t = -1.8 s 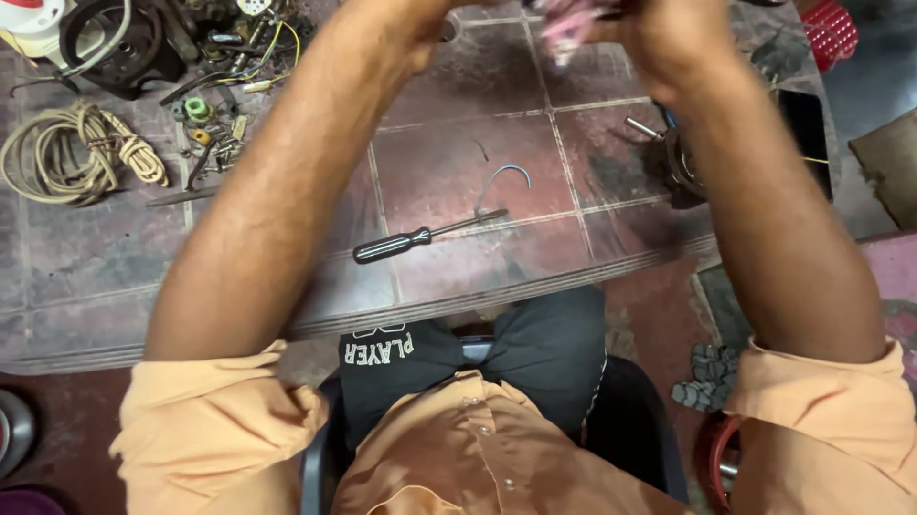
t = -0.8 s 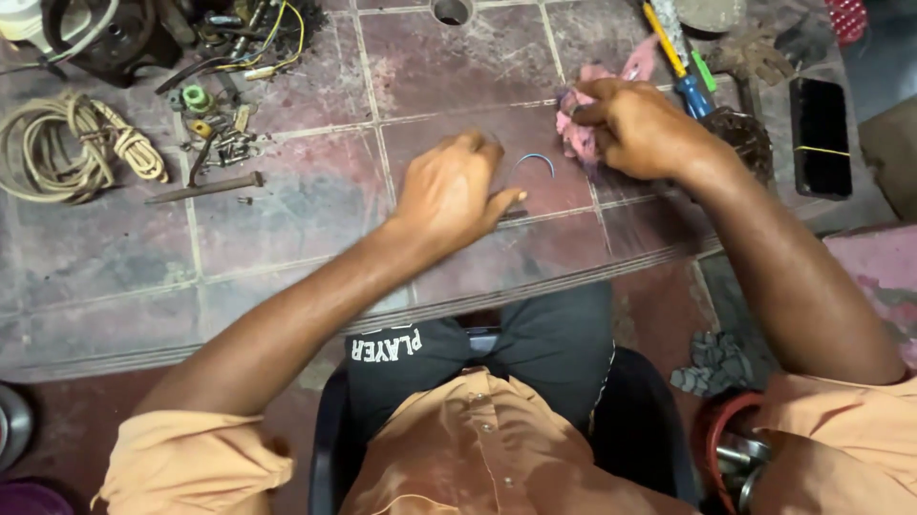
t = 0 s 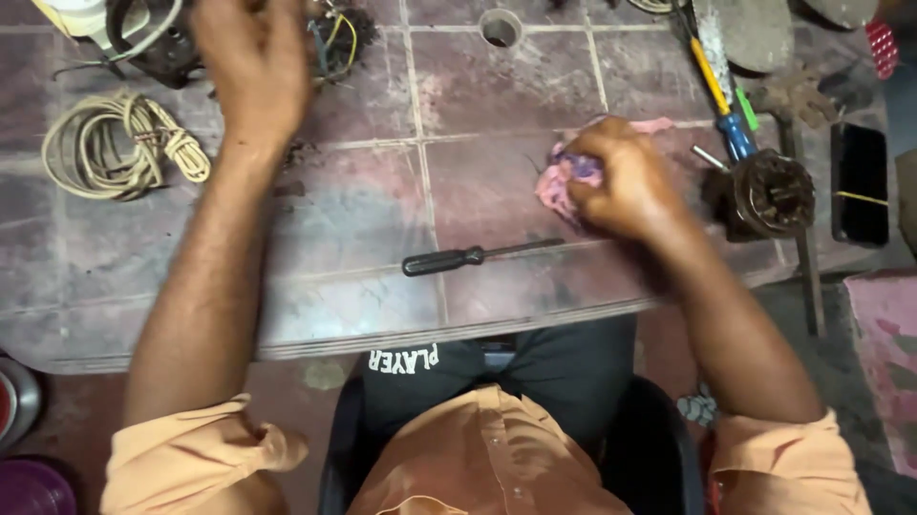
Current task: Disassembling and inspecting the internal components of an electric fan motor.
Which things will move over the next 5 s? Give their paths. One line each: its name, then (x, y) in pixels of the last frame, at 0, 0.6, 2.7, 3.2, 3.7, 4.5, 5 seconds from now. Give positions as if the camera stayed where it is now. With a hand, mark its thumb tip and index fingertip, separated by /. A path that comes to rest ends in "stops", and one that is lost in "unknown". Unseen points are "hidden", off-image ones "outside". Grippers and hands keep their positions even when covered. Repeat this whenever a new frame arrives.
pink cloth rag: (570, 183) (447, 73) (689, 165) stops
short blue wire piece: hidden hidden (622, 132) (608, 134) hidden hidden (606, 188)
cream cable with coloured wire ends: (341, 43) (341, 43) (341, 43) (341, 43) (341, 43) (341, 43) (596, 74)
left hand: outside/(304, 14) outside/(238, 12) unknown
right hand: (573, 183)/(568, 145) (453, 72)/(461, 42) (596, 126)/(595, 123) (600, 126)/(598, 127) (715, 97)/(709, 94) (587, 223)/(586, 220) (598, 211)/(597, 205)

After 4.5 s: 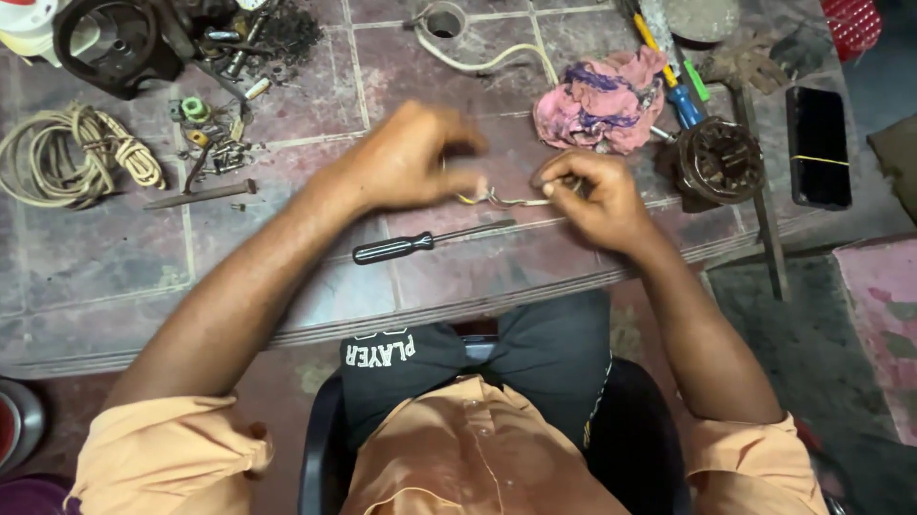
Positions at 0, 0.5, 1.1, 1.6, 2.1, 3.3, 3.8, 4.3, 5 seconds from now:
short blue wire piece: hidden (536, 145) (520, 143) (498, 142) (477, 141) hidden (532, 87) (549, 58) (511, 37)
cream cable with coloured wire ends: (523, 54) (540, 45) (521, 36) (490, 184) (467, 181) (505, 86) (519, 98) (518, 109) (523, 115)
left hand: (476, 174)/(480, 141) (483, 56)/(480, 61) (397, 83)/(378, 59) (483, 151)/(479, 143) (447, 128)/(443, 120) (500, 83)/(495, 108) (480, 96)/(491, 76) (498, 73)/(491, 104) (532, 43)/(510, 44)
right hand: (544, 190)/(543, 186) (552, 175)/(549, 170) (550, 164)/(549, 155) (516, 149)/(516, 146) (480, 193)/(487, 165) (528, 97)/(521, 53) (551, 92)/(558, 108) (555, 122)/(553, 90) (554, 56)/(549, 64)

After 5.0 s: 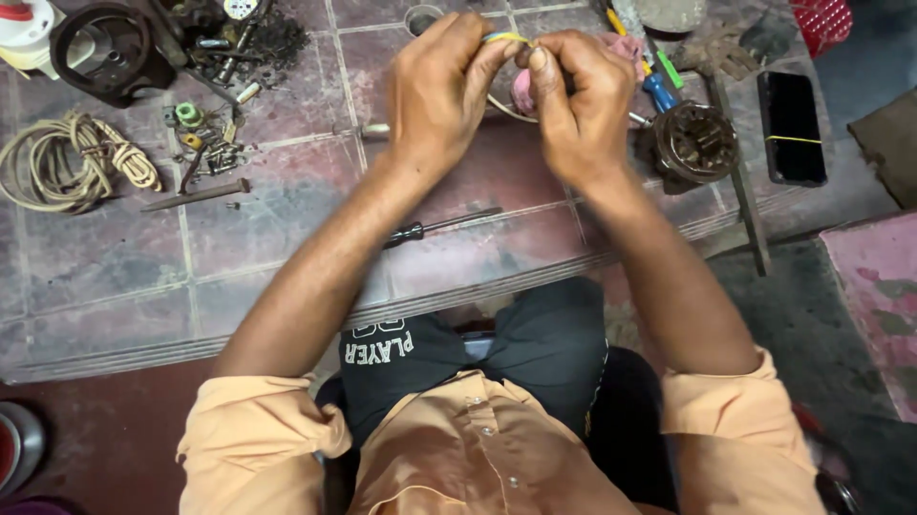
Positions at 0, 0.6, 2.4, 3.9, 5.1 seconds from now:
cream cable with coloured wire ends: (507, 109) (459, 89) (494, 112) (408, 78) (331, 72)
left hand: (512, 40)/(491, 42) outside (480, 118)/(422, 13) (448, 68)/(427, 79) (319, 10)/(336, 39)
right hand: (535, 52)/(530, 60) (471, 111)/(471, 67) (518, 119)/(510, 111) (637, 84)/(619, 102) (411, 107)/(404, 86)

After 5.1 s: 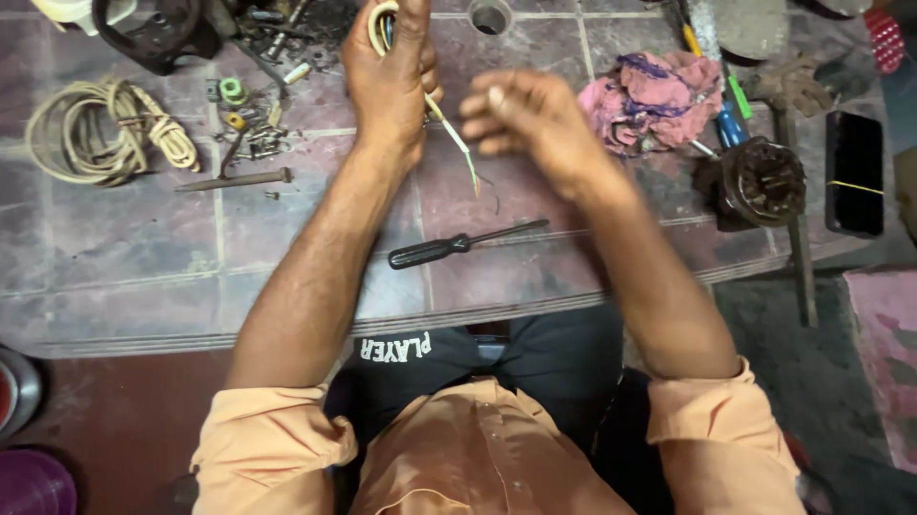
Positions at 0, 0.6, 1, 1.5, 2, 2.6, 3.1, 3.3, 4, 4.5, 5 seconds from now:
cream cable with coloured wire ends: (408, 64) (474, 115) (492, 148) (518, 217) (539, 217) (626, 193) (616, 177) (608, 149) (561, 44) (597, 230) (613, 164)
left hand: outside/(417, 29) (458, 32)/(461, 86) (511, 75)/(515, 84) (551, 196)/(539, 217) (595, 240)/(591, 235) (627, 225)/(585, 228) (597, 201)/(571, 183) (595, 166)/(571, 153) (571, 43)/(564, 73) (589, 239)/(563, 235) (596, 179)/(588, 183)
right hand: (481, 109)/(474, 85) (574, 128)/(550, 159) (553, 165)/(550, 120) (565, 199)/(552, 161) (601, 203)/(584, 167) (656, 180)/(664, 161) (624, 186)/(656, 189) (623, 129)/(635, 157) (571, 185)/(544, 196) (626, 136)/(634, 151) (601, 207)/(582, 220)

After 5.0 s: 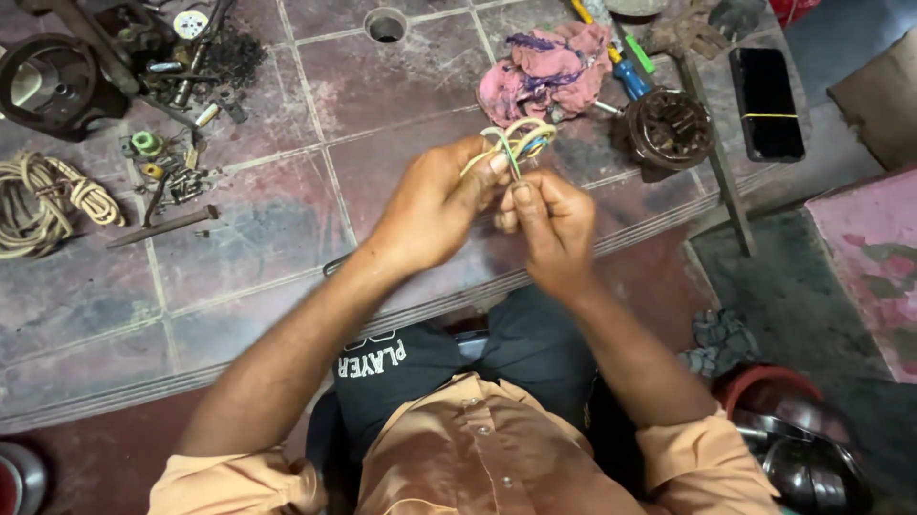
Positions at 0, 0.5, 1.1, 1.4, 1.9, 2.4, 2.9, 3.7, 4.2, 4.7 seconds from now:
cream cable with coloured wire ends: (516, 143) (519, 197) (518, 226) (507, 220) (496, 205) (505, 206) (488, 191) (494, 212) (471, 190) (470, 204)
left hand: (500, 160)/(499, 166) (503, 193)/(494, 209) (504, 255)/(490, 225) (499, 245)/(484, 215) (493, 233)/(491, 187) (480, 213)/(503, 185) (490, 188)/(497, 173) (481, 191)/(477, 183) (441, 164)/(441, 164) (454, 174)/(449, 172)
right hand: (512, 186)/(502, 202) (510, 218)/(506, 233) (512, 200)/(508, 202) (515, 193)/(503, 187) (513, 192)/(515, 163) (511, 201)/(519, 173) (508, 198)/(500, 178) (510, 180)/(488, 171) (464, 204)/(460, 153) (458, 217)/(468, 178)

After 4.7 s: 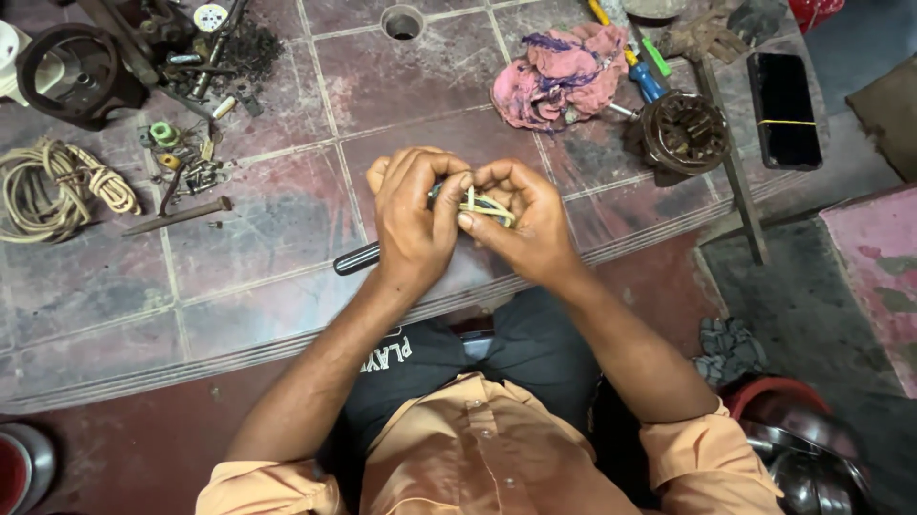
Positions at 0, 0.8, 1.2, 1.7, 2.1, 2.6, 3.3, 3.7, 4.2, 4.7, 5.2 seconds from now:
cream cable with coloured wire ends: (480, 206) (485, 167) (489, 167) (500, 190) (499, 183) (514, 187) (500, 213) (498, 229) (494, 233) (497, 215) (472, 180)
left hand: (464, 175)/(459, 173) (472, 189)/(470, 184) (429, 199)/(444, 198) (464, 203)/(471, 177) (463, 189)/(464, 152) (464, 186)/(450, 182) (478, 209)/(482, 225) (476, 208)/(468, 210) (486, 214)/(481, 201) (480, 221)/(472, 213) (438, 138)/(434, 157)
right hand: (467, 218)/(478, 178) (485, 180)/(493, 155) (489, 183)/(501, 161) (486, 214)/(506, 114) (482, 206)/(484, 156) (535, 175)/(520, 167) (498, 163)/(470, 171) (498, 204)/(480, 198) (494, 206)/(468, 187) (476, 228)/(448, 151) (466, 185)/(437, 139)

